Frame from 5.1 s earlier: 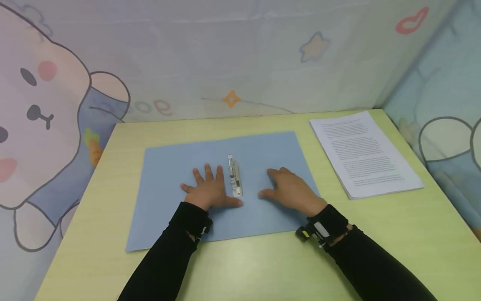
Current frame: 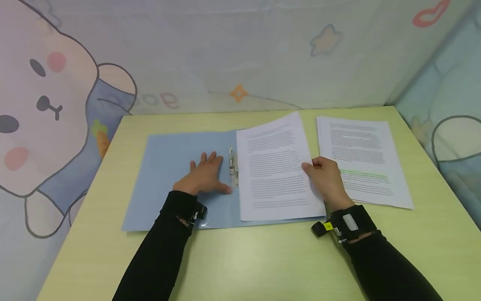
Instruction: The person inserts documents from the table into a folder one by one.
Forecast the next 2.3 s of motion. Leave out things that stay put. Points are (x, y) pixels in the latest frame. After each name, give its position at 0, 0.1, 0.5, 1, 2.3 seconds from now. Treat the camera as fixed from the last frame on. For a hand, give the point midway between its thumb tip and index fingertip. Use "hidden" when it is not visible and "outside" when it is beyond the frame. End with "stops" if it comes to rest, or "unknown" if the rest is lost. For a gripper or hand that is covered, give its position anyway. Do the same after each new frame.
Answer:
left hand: (235, 171) (235, 171) (235, 170) (240, 161) unknown

